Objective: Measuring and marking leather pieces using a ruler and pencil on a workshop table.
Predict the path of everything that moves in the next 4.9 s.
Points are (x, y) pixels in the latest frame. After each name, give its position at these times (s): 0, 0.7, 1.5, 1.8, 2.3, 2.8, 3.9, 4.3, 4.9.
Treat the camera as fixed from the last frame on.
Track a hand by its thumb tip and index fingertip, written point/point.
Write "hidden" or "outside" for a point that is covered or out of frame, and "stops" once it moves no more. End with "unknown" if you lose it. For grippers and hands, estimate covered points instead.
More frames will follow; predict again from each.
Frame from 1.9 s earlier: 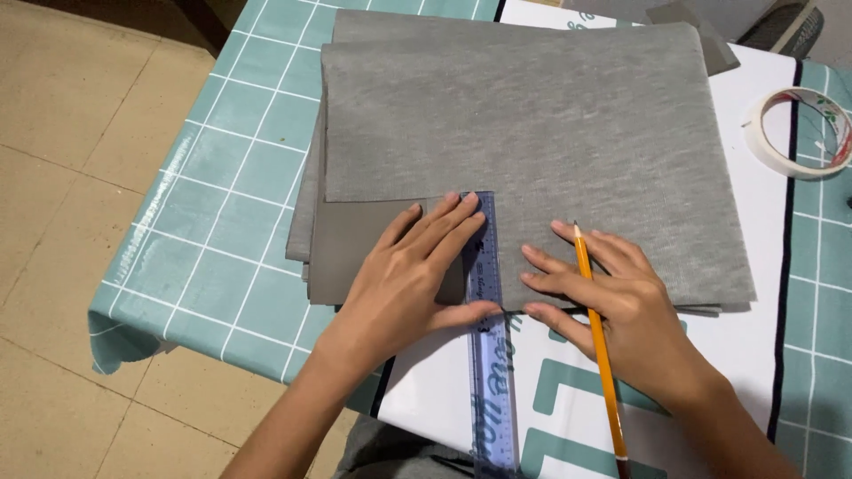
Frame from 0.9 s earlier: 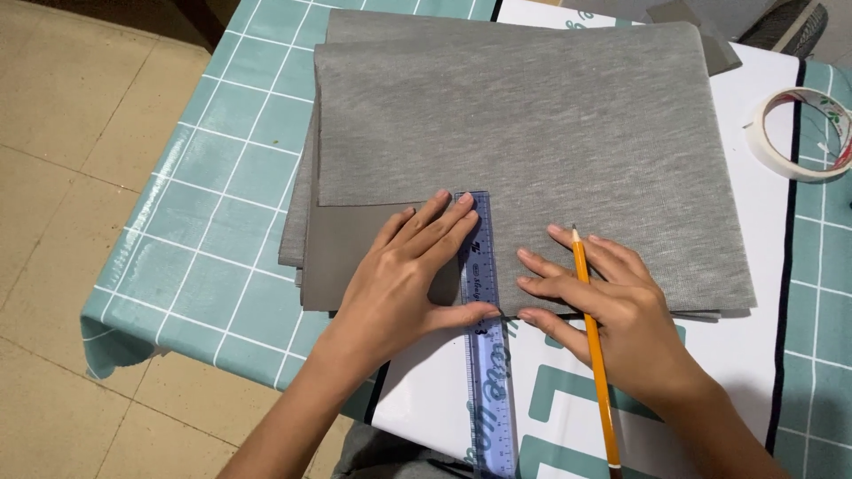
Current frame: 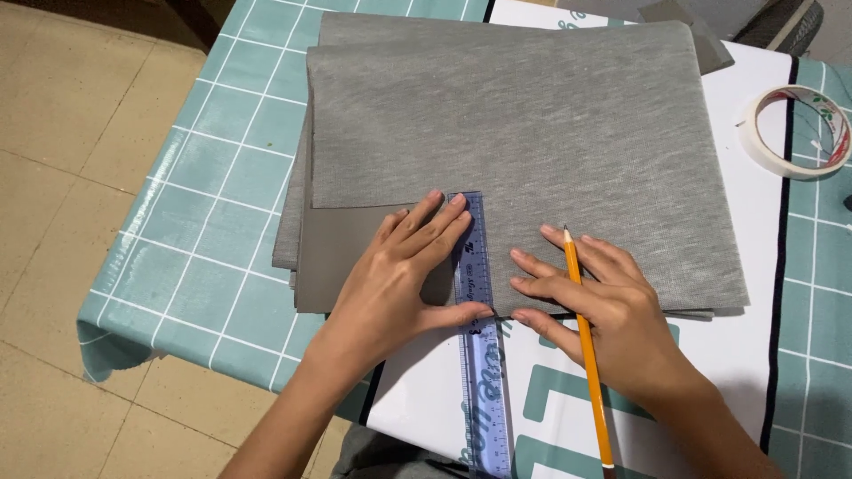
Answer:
orange pencil: (587, 351) (585, 352) (581, 347) (550, 318) (539, 292) stops
left hand: (482, 312)/(471, 215) (482, 311)/(469, 216) (485, 315)/(469, 214) (491, 316)/(456, 191) (430, 328)/(358, 149) (425, 337)/(393, 160) (393, 331)/(381, 182) (466, 334)/(465, 202) (465, 335)/(465, 204)
right hand: (518, 318)/(516, 285) (517, 320)/(514, 285) (509, 328)/(507, 280) (487, 301)/(480, 250) (475, 308)/(477, 243) stops

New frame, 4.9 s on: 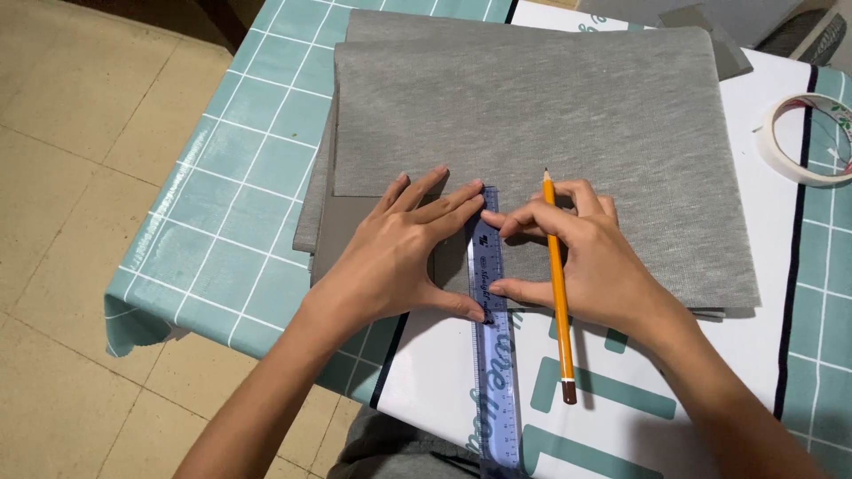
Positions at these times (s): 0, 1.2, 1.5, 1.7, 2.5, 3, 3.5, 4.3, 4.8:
orange pencil: (558, 286) (559, 286) (559, 287) (560, 286) (556, 288) (557, 290) (690, 213) (612, 149) (610, 149)
left hand: (481, 322)/(486, 195) (481, 322)/(484, 194) (482, 322)/(485, 192) (482, 320)/(486, 193) (388, 236)/(388, 157) (490, 321)/(491, 199) stops
right hand: (493, 296)/(498, 238) (494, 295)/(503, 242) (493, 296)/(502, 243) (494, 297)/(503, 241) (491, 299)/(496, 240) (493, 300)/(501, 245) (588, 153)/(531, 156) (501, 153)/(532, 188) (499, 152)/(529, 190)

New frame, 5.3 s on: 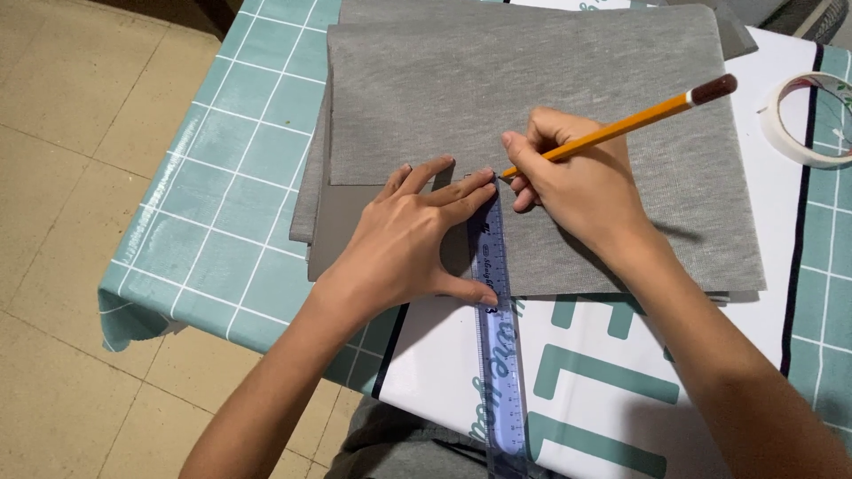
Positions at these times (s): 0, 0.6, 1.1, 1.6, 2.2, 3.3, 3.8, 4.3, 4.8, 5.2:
orange pencil: (618, 129) (539, 275) (528, 273) (525, 273) (525, 273) (643, 119) (548, 244) (550, 253) (541, 254) (543, 256)
left hand: (494, 305)/(492, 182) (498, 307)/(486, 167) (476, 290)/(447, 110) (446, 329)/(429, 191) (493, 301)/(489, 171) (492, 306)/(487, 175) (491, 303)/(488, 175) (493, 306)/(486, 172) (397, 150)/(391, 73) (484, 288)/(480, 177)
right hand: (503, 134)/(533, 171) (501, 271)/(505, 203) (498, 271)/(496, 189) (496, 271)/(496, 192) (497, 271)/(497, 192) (520, 157)/(520, 173) (500, 252)/(554, 220) (499, 263)/(550, 226) (491, 267)/(537, 240) (495, 263)/(498, 207)

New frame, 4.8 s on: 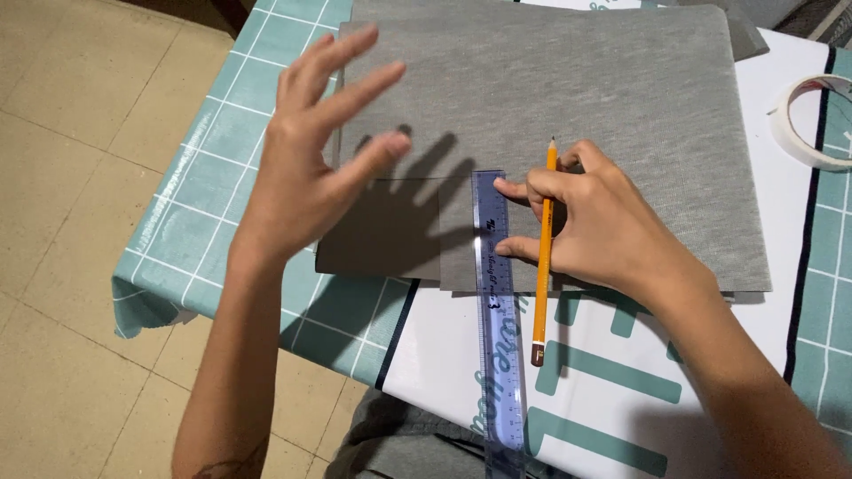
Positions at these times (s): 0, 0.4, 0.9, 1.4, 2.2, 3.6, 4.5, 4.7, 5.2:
orange pencil: (546, 250) (548, 252) (548, 250) (547, 250) (604, 223) (572, 153) (593, 191) (594, 168) (600, 189)
left hand: (405, 144)/(401, 68) (489, 283)/(487, 173) (490, 287)/(487, 172) (491, 285)/(491, 176) (496, 284)/(491, 175) stops
right hand: (496, 262)/(542, 236) (500, 258)/(504, 203) (501, 258)/(506, 207) (500, 258)/(521, 224) (534, 174)/(528, 192) (507, 189)/(507, 215) (520, 249)/(519, 293) (518, 225)/(516, 274) (522, 248)/(522, 293)

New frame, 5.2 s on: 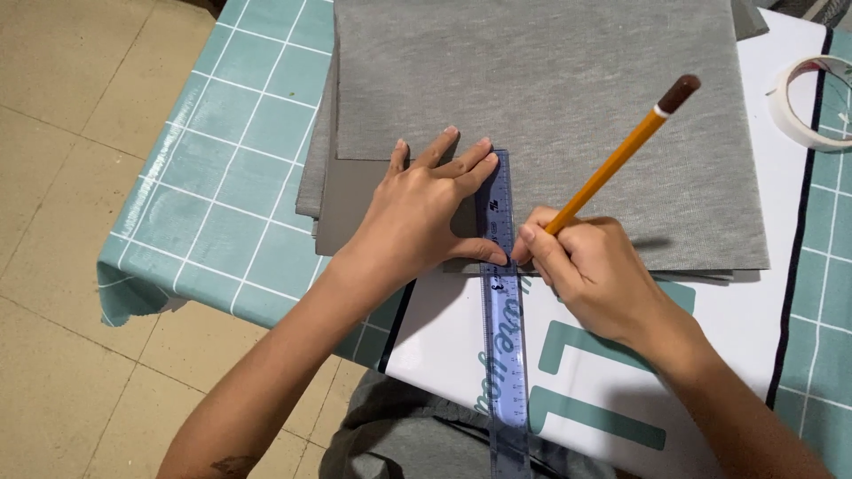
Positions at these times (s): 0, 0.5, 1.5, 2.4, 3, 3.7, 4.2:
transparent blue ruler: (503, 311) (503, 309) (504, 309) (494, 318) (488, 263) (704, 229) (685, 229)
orange pencil: (608, 168) (591, 123) (587, 63) (687, 278) (555, 417) (735, 400) (732, 366)
left hand: (504, 264)/(490, 155) (502, 266)/(489, 156) (504, 266)/(493, 155) (486, 262)/(478, 135) (454, 240)/(356, 99) (463, 253)/(467, 204) (437, 261)/(457, 206)
right hand: (528, 228)/(526, 274) (520, 186)/(517, 233) (519, 122)/(531, 193) (599, 257)/(569, 250) (538, 381)/(577, 384) (710, 353)/(775, 367) (714, 336)/(761, 337)

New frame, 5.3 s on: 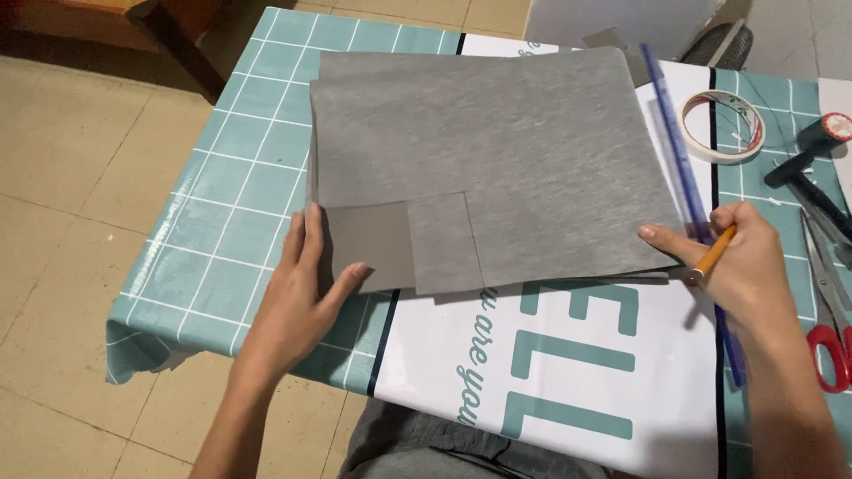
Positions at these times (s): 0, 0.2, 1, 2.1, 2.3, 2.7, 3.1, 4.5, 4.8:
transparent blue ruler: (692, 213) (722, 220) (595, 255) (638, 237) (640, 235) (654, 233) (649, 227) (621, 217) (613, 219)
orange pencil: (715, 253) (745, 272) (675, 323) (645, 276) (651, 278) (662, 274) (652, 278) (641, 267) (638, 266)
stack of gray leather sheets: (486, 170) (496, 192) (505, 207) stops
left hand: (363, 267)/(313, 204) (377, 298)/(326, 228) (472, 361)/(466, 302) unknown
right hand: (645, 229)/(722, 230) (664, 249)/(741, 248) (662, 323)/(666, 285) (616, 267)/(629, 246) (621, 258)/(631, 244) (650, 259)/(646, 242) (622, 260)/(623, 234) (598, 242)/(611, 218) (597, 236)/(611, 218)

